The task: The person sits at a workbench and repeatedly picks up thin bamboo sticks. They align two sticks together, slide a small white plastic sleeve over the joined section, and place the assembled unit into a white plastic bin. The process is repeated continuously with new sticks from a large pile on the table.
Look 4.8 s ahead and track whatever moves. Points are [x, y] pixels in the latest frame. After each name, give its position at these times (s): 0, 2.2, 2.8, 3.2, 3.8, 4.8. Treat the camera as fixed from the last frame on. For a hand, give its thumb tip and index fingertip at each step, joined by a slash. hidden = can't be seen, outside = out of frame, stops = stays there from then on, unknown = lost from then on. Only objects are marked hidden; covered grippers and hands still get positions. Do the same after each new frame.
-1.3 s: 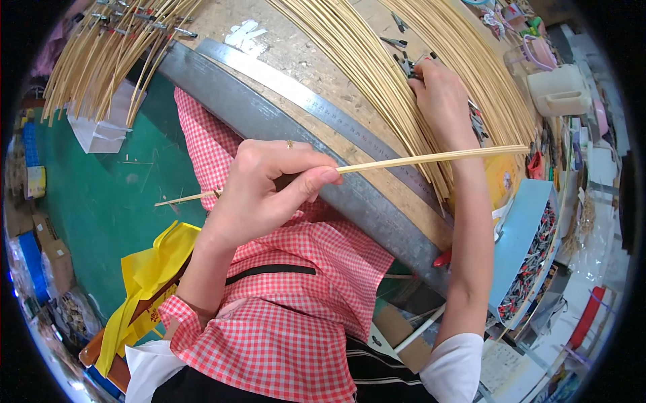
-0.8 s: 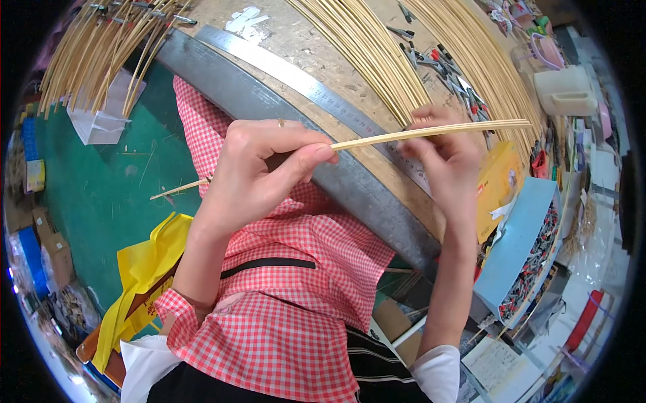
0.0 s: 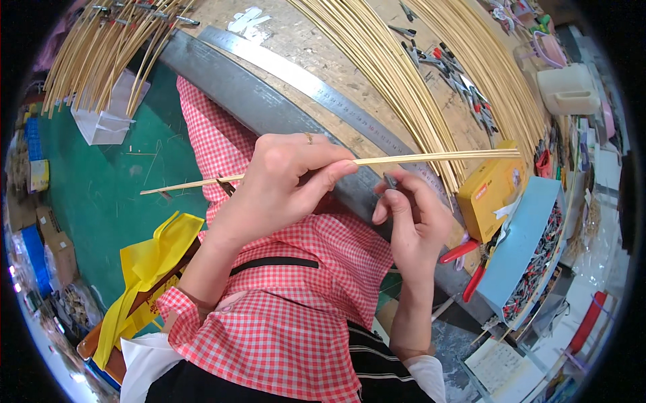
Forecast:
clipped bundle of thin bamboo sticks: [338, 164] outside outside outside hidden hidden
left hand: [346, 163]/[349, 161] [79, 59]/[81, 51] unknown
right hand: [387, 192]/[387, 177] [536, 222]/[535, 203] [517, 134]/[517, 126] [504, 117]/[505, 116] [509, 115]/[511, 115] [433, 209]/[437, 201]

